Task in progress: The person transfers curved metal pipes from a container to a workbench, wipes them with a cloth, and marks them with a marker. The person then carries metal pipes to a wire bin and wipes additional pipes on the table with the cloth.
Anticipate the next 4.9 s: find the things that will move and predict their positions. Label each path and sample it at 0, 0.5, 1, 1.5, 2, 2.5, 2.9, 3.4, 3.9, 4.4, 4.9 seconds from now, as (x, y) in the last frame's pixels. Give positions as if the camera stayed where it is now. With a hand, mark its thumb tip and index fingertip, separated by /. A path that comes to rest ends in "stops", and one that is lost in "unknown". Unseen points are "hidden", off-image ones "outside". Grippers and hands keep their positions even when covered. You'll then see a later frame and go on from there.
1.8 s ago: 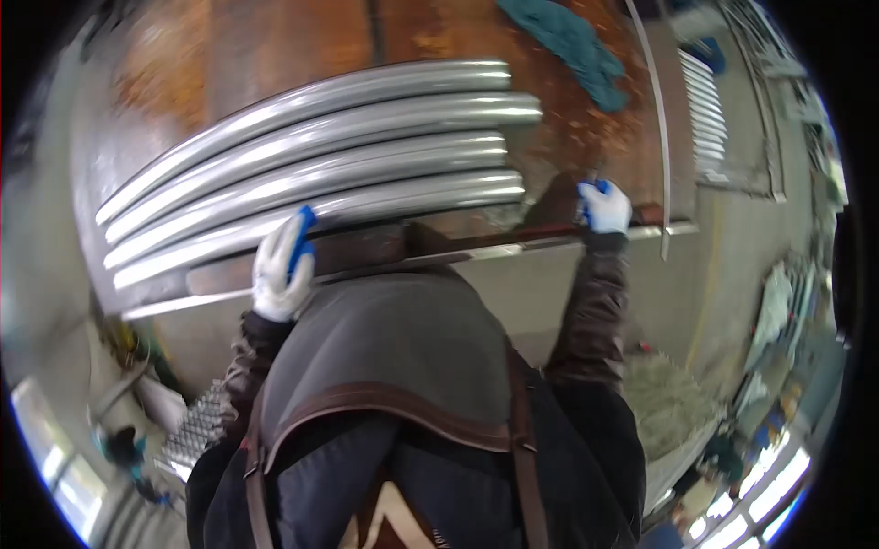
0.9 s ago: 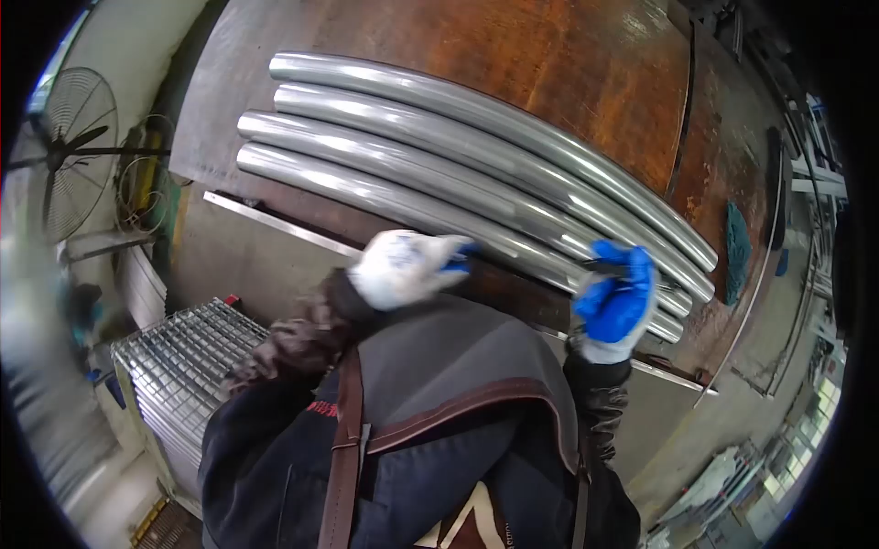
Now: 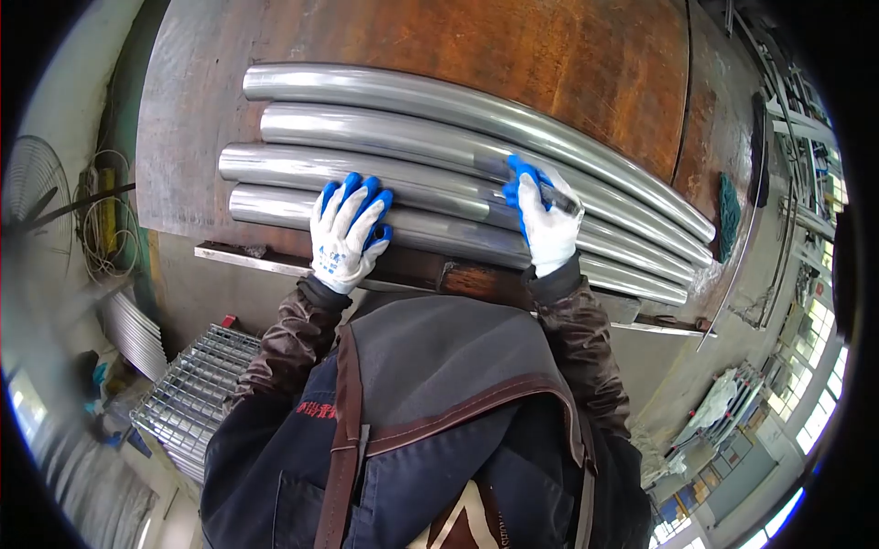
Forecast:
black marker pen: (554, 196) (697, 262) (710, 297) (735, 252) (726, 167) (727, 191) (722, 237) (717, 257) (734, 415) (621, 447) (567, 497)
curved steel pipe: (501, 118) (504, 116) (524, 90) (534, 72) (527, 50) (529, 94) (534, 147) (580, 136) stops
curved steel pipe: (494, 155) (494, 155) (494, 155) (494, 155) (494, 155) (494, 155) (494, 155) (507, 160) (551, 252) (534, 298) (636, 359)
curved steel pipe: hidden hidden hidden hidden outside (548, 57) (564, 112) (591, 104) stops
left hand: (390, 233)/(388, 195) (378, 120)/(381, 91) (395, 28)/(397, 9) outside outside (279, 11)/(267, 8) (259, 65)/(249, 62) (350, 226)/(331, 195) (563, 282)/(584, 278) (624, 327)/(638, 326) (671, 404)/(670, 413)
right hand: (517, 181)/(519, 161) (696, 242)/(715, 229) (710, 284)/(725, 278) (733, 245)/(746, 240) (725, 158)/(735, 150) (728, 181)/(739, 176) (719, 230)/(731, 223) (714, 251)/(725, 246) (742, 394)/(753, 386) (624, 442)/(633, 442) (571, 491)/(572, 490)

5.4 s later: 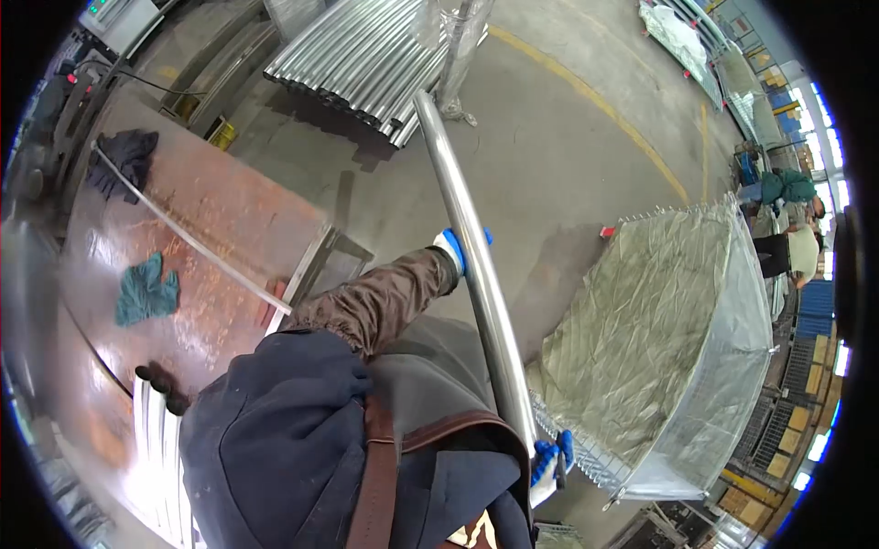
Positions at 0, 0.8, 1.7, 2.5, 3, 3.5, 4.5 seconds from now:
black marker pen: (560, 468) (464, 166) (479, 87) (457, 65) (403, 380) (227, 396) hidden
teal cloth: (146, 291) (146, 291) (146, 291) (146, 291) (146, 291) (146, 291) (124, 392)
curved steel pipe: (481, 274) (441, 102) (409, 58) hidden hidden hidden hidden
left hand: (466, 229)/(482, 235) (433, 106)/(451, 108) (399, 84)/(402, 87) (474, 99)/(448, 89) (443, 435)/(413, 415) (345, 518)/(329, 516) (214, 536)/(210, 526)
right hand: (557, 451)/(568, 437) (458, 130)/(456, 123) (449, 61)/(448, 71) (455, 47)/(442, 70) (441, 412)/(433, 417) (234, 392)/(211, 405) (125, 387)/(113, 378)

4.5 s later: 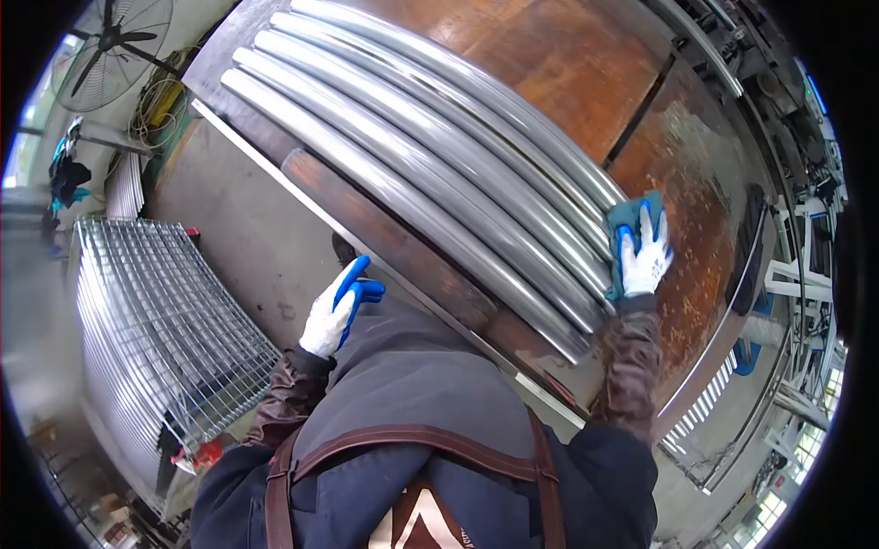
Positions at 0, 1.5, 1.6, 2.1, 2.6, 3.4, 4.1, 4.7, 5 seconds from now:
teal cloth: (632, 226) outside outside outside (680, 188) (569, 79) (684, 187) (563, 35) (669, 135)
curved steel pipe: (481, 93) (481, 93) (481, 93) (503, 101) (521, 78) (529, 139) (514, 108) (539, 109) (535, 83)
curved steel pipe: (694, 34) (694, 34) (694, 34) (522, 47) (550, 47) (563, 116) (534, 87) (553, 90) (544, 71)
curved steel pipe: hidden hidden hidden hidden hidden hidden outside (573, 67) (566, 49)
left hand: (354, 292)/(358, 260) (305, 8)/outside (318, 20)/outside outside outside (435, 13)/(441, 1) (455, 19)/outside (468, 21)/outside (492, 25)/(512, 3)
right hand: (638, 237)/(649, 212) (311, 0)/outside (374, 7)/outside (414, 3)/outside (692, 186)/(702, 175) (528, 86)/(535, 69) (648, 172)/(669, 159) (514, 39)/(527, 19) (661, 161)/(671, 141)

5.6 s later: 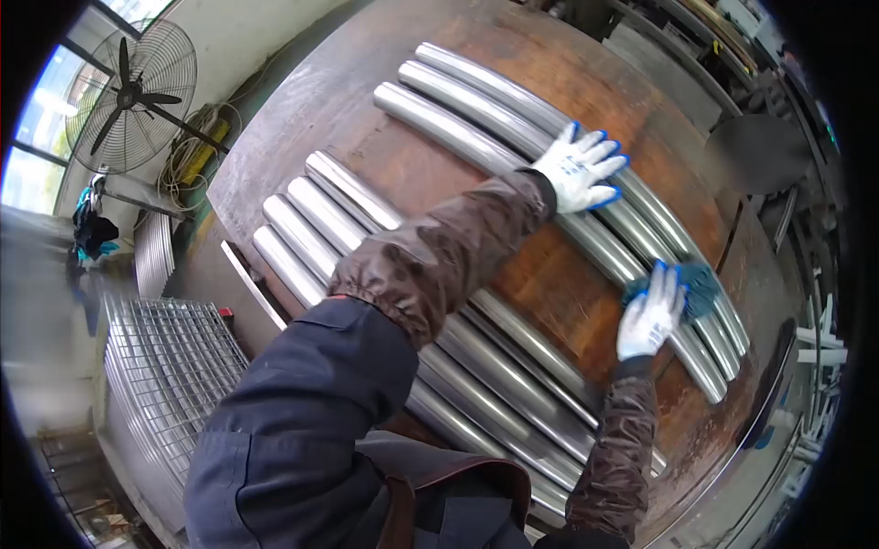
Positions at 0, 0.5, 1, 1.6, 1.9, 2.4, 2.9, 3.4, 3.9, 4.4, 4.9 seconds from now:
teal cloth: (683, 291) (438, 55) (591, 153) (730, 413) (737, 408) stops
curved steel pipe: (584, 231) (564, 191) (564, 191) (607, 279) (612, 291) (586, 263) (548, 287) outside (398, 466) (532, 518) (506, 274)
curved steel pipe: (611, 206) (603, 197) (603, 197) (603, 197) (603, 197) (586, 215) (571, 241) (599, 310) (489, 205) (571, 272) (569, 203)
left hand: (611, 194)/(622, 157) (385, 146)/(415, 132) (417, 233)/(439, 186) (542, 267)/(547, 221) (535, 272)/(540, 226) (546, 290)/(542, 239) (552, 406)/(571, 387) (462, 475)/(516, 451) (280, 498)/(333, 478) (458, 453)/(530, 440) (565, 378)/(606, 383)
right hand: (643, 299)/(659, 265) (385, 77)/(391, 63) (592, 181)/(595, 150) (730, 424)/(747, 412) (723, 412)/(729, 399) (719, 394)/(716, 384) (706, 459)/(706, 443) unknown

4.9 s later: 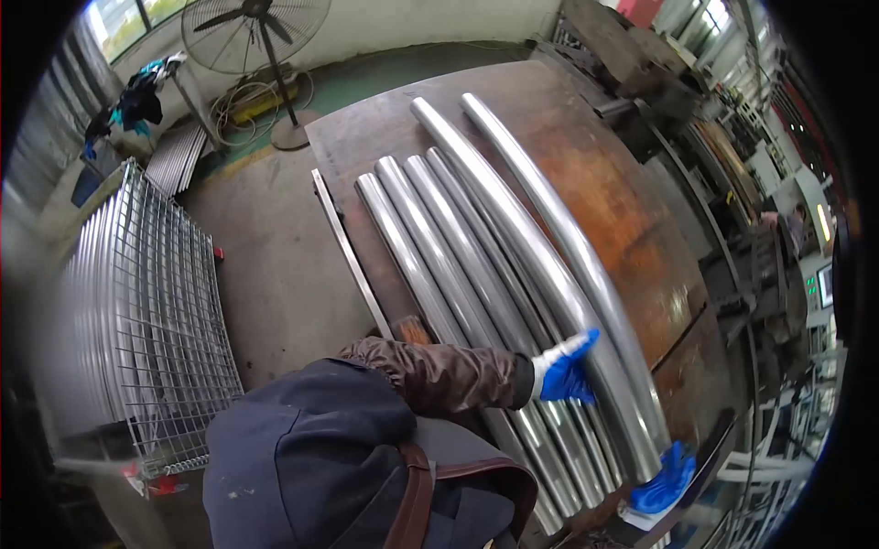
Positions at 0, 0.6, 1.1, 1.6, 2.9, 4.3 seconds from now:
curved steel pipe: (549, 274) (489, 225) (489, 219) (479, 212) outside (89, 432)
curved steel pipe: (584, 261) (559, 236) (563, 233) (555, 249) (263, 509) (175, 415)
left hand: (590, 332)/(606, 354) (410, 97)/(421, 78) (399, 97)/(400, 99) (474, 209)/(480, 207) outside (85, 409)/(92, 414)
right hand: (679, 459)/(692, 450) (638, 353)/(648, 359) (609, 292)/(614, 296) (589, 297)/(590, 298) (191, 460)/(188, 448) outside

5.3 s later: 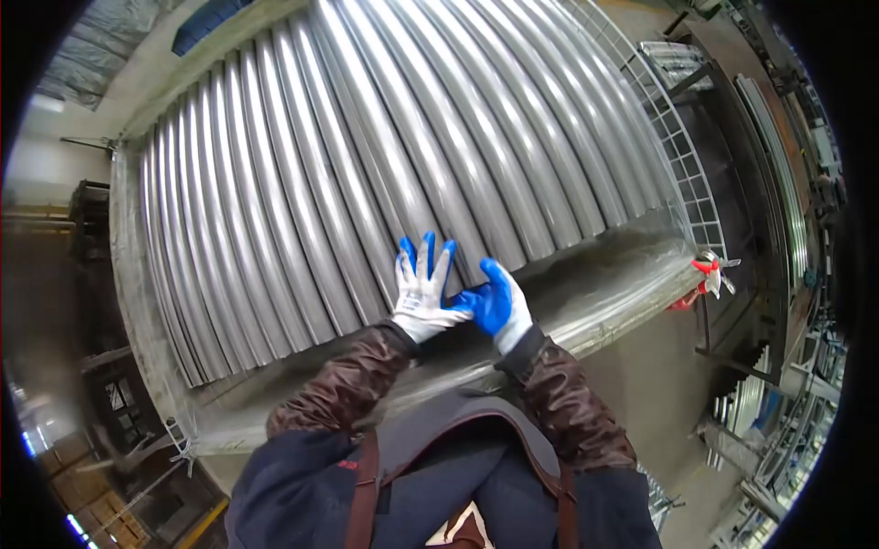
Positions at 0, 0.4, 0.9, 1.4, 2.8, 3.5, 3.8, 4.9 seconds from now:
teal cloth: hidden (814, 279) (814, 279) (814, 279) (813, 274) (747, 74) (784, 164) (809, 212)
left hand: (472, 304)/(446, 239) (461, 288)/(448, 236) (740, 280)/(758, 253) (784, 248)/(790, 235) (792, 173)/(789, 167) (768, 112)/(768, 105) (769, 107)/(773, 102) (774, 121)/(779, 118)
right hand: (485, 271)/(463, 271) (660, 369)/(642, 348) (730, 405)/(727, 392) (777, 326)/(772, 316) (811, 270)/(813, 268) (751, 81)/(755, 77) (792, 177)/(795, 171) (806, 200)/(807, 202)

